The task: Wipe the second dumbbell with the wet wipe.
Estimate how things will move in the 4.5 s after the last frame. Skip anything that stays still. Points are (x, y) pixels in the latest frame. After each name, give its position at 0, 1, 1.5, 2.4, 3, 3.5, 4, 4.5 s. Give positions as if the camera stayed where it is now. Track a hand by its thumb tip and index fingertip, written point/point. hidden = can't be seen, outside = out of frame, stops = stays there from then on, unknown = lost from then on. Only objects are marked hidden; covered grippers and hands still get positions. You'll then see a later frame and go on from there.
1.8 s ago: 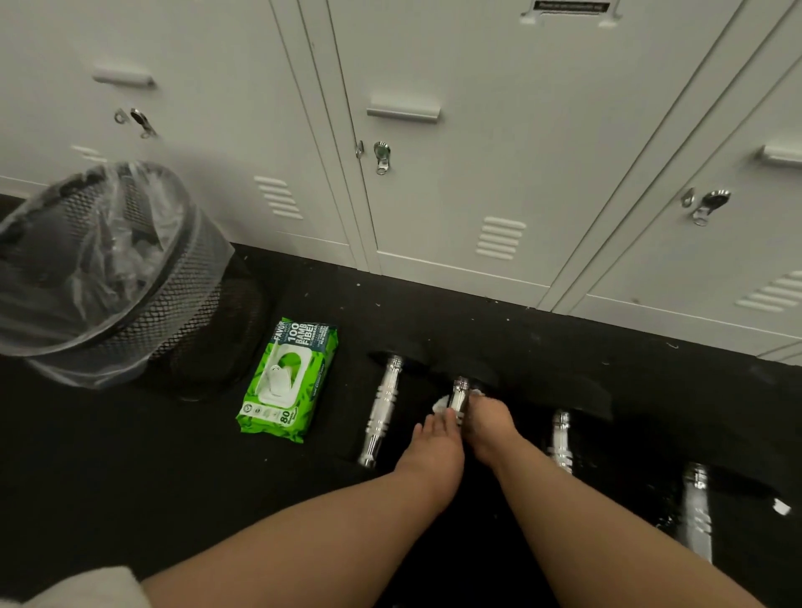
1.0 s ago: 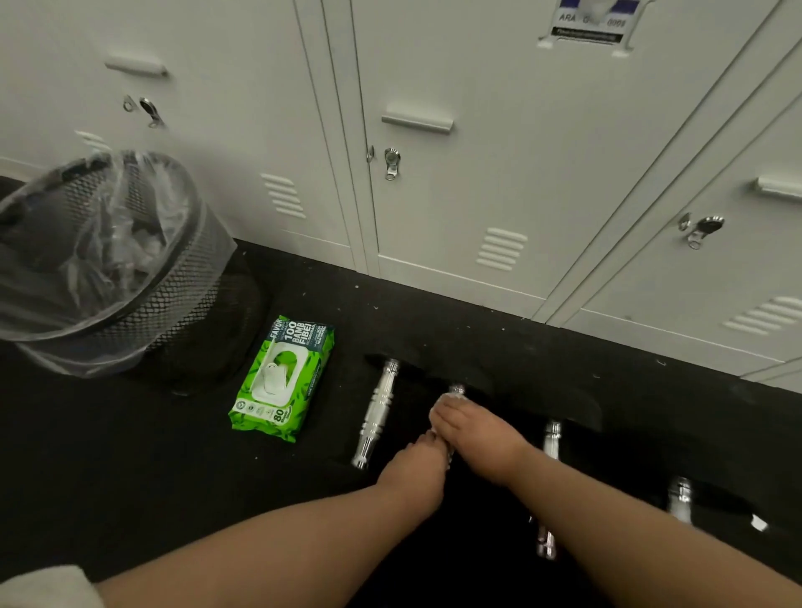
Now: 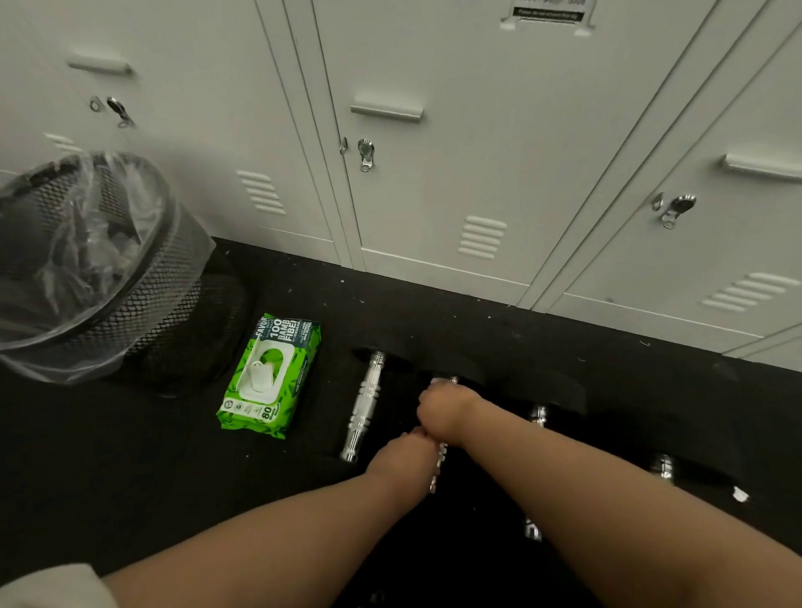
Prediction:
white wet wipe: (439, 384) (447, 425) (445, 445) (442, 414) (440, 456) (440, 461) (442, 470) (438, 463)
left hand: (433, 459)/(435, 436) (425, 450)/(428, 410) (421, 454)/(425, 405) (416, 449)/(424, 412) (413, 444)/(423, 403) (414, 439)/(425, 400) (414, 440)/(425, 400) (412, 446)/(427, 399)
right hand: (430, 417)/(435, 417) (452, 414)/(430, 418) (451, 433)/(433, 433) (444, 419)/(438, 425) (433, 453)/(425, 461) (435, 452)/(425, 457) (442, 477)/(431, 479) (428, 463)/(428, 469)

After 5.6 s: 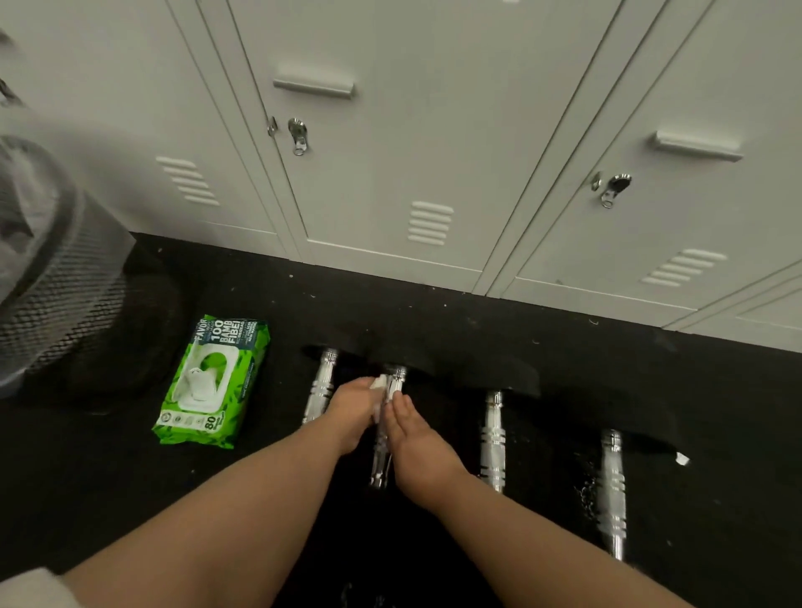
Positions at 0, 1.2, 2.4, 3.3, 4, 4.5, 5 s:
white wet wipe: (378, 390) (381, 403) (369, 450) (367, 465) (429, 441) (409, 452) (390, 462)
left hand: (385, 395)/(395, 396) (389, 417)/(396, 411) (381, 433)/(395, 441) (370, 441)/(384, 450) (396, 408)/(393, 398) (392, 420)/(404, 381) (385, 421)/(398, 381)
right hand: (401, 441)/(388, 396) (404, 420)/(393, 389) (400, 433)/(384, 387) (406, 432)/(388, 392) (431, 440)/(438, 447) (387, 461)/(377, 469) (391, 459)/(384, 476)

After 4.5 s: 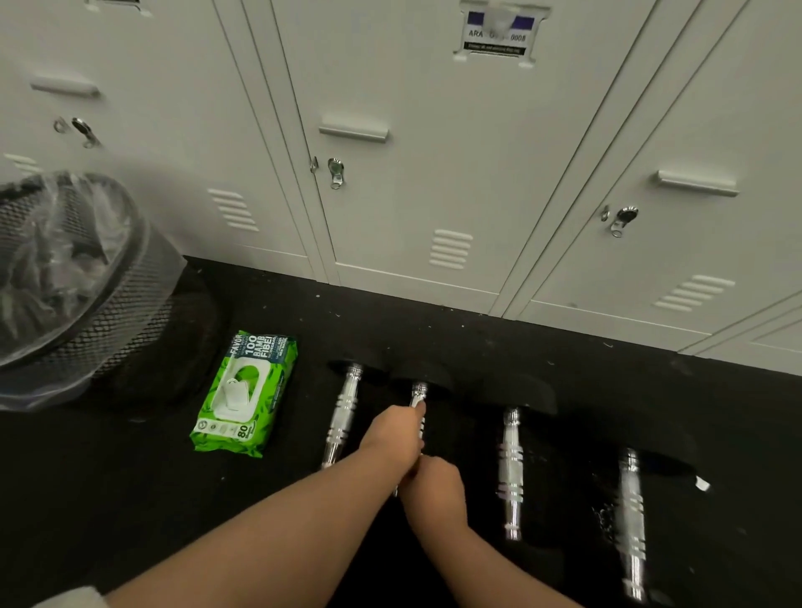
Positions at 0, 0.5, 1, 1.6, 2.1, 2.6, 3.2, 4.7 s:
white wet wipe: (429, 464) (410, 475) (419, 478) (413, 474) (425, 453) (421, 462) (419, 477) (440, 441)
left hand: (412, 434)/(424, 397) (406, 435)/(418, 397) (403, 449)/(415, 401) (408, 441)/(419, 397) (404, 439)/(420, 398) (399, 432)/(420, 396) (401, 437)/(421, 396) (408, 414)/(425, 385)
right hand: (408, 473)/(398, 481) (411, 472)/(404, 488) (425, 490)/(410, 484) (414, 472)/(405, 481) (422, 461)/(406, 451) (427, 459)/(405, 452) (423, 477)/(415, 480) (444, 433)/(432, 436)

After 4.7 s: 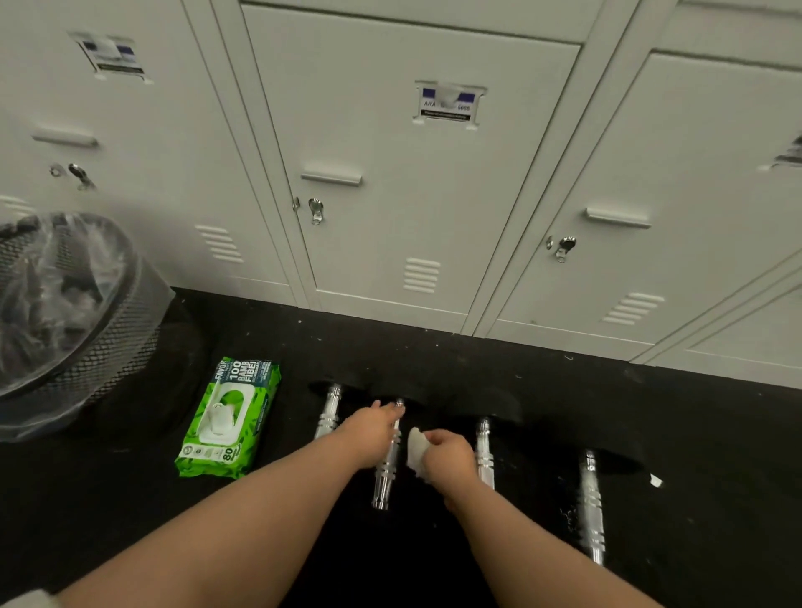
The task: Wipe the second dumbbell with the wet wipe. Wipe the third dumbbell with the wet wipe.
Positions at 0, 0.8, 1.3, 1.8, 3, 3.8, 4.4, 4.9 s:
white wet wipe: (417, 451) (397, 457) (395, 483) (387, 479) (416, 503) (467, 422) (394, 341) (422, 422)
left hand: (387, 428)/(403, 401) (385, 449)/(403, 414) (370, 449)/(397, 409) (375, 447)/(397, 409) (391, 458)/(410, 425) (487, 408)/(466, 410) (394, 312)/(390, 308) (408, 407)/(402, 407)
right hand: (421, 444)/(410, 447) (386, 479)/(383, 475) (400, 482)/(385, 489) (390, 476)/(386, 494) (419, 510)/(407, 500) (488, 421)/(480, 403) (455, 408)/(444, 407) (494, 513)/(488, 497)

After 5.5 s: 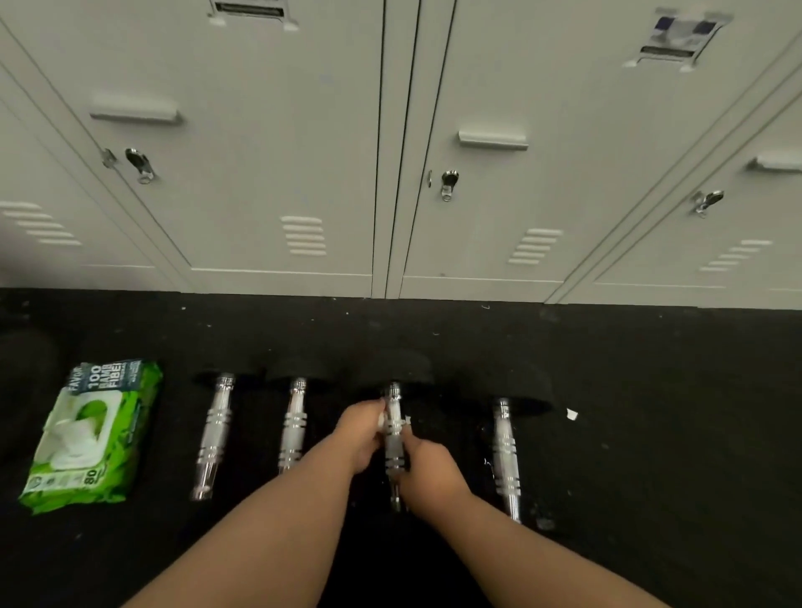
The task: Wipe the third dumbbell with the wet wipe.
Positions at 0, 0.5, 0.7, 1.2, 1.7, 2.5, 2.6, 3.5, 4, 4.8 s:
white wet wipe: (390, 424) (390, 398) (394, 403) (398, 399) (381, 399) (392, 404) (389, 418) (393, 418) (382, 413) (400, 413)
left hand: (387, 405)/(399, 411) (388, 406)/(395, 398) (385, 433)/(403, 397) (393, 423)/(409, 388) (370, 398)/(375, 384) (391, 413)/(398, 399) (394, 425)/(400, 415) (390, 420)/(411, 421) (390, 400)/(397, 419) (401, 447)/(406, 409)
right hand: (401, 460)/(397, 421) (396, 462)/(397, 423) (395, 466)/(393, 430) (393, 468)/(395, 464) (384, 467)/(391, 461) (391, 466)/(393, 463) (393, 466)/(396, 468) (393, 469)/(393, 467) (391, 466)/(399, 469) (403, 475)/(397, 476)

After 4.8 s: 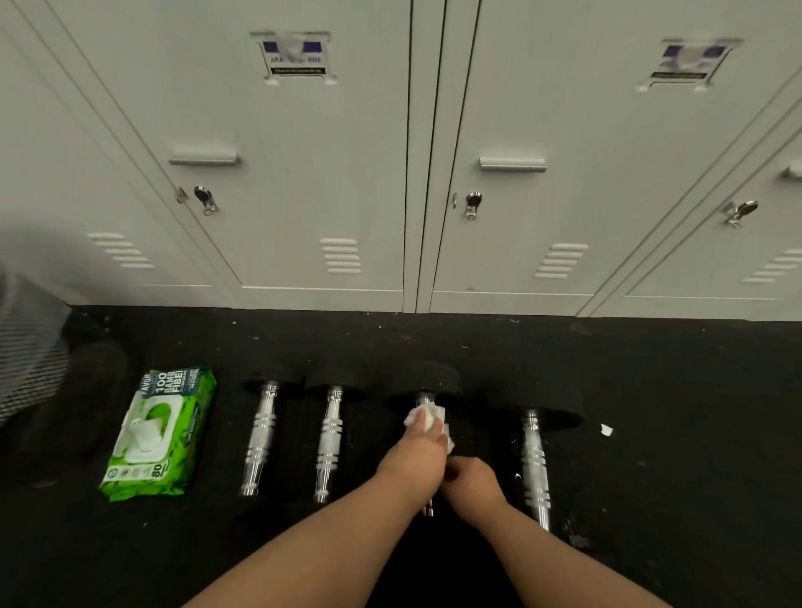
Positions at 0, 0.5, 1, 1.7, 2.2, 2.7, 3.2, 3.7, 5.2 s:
white wet wipe: (430, 422) (424, 419) (429, 412) (436, 423) (428, 408) (432, 417) (434, 420) (435, 431) (439, 462)
left hand: (431, 455)/(435, 419) (401, 431)/(407, 406) (423, 448)/(416, 411) (431, 463)/(411, 413) (424, 464)/(409, 417) (427, 469)/(412, 414) (437, 464)/(414, 410) (424, 461)/(413, 407) (433, 470)/(411, 413)
right hand: (433, 482)/(427, 483) (435, 443)/(428, 418) (432, 421)/(424, 417) (434, 426)/(422, 427) (422, 417)/(425, 418) (421, 421)/(414, 409) (433, 421)/(425, 428) (429, 430)/(426, 432) (442, 461)/(428, 462)

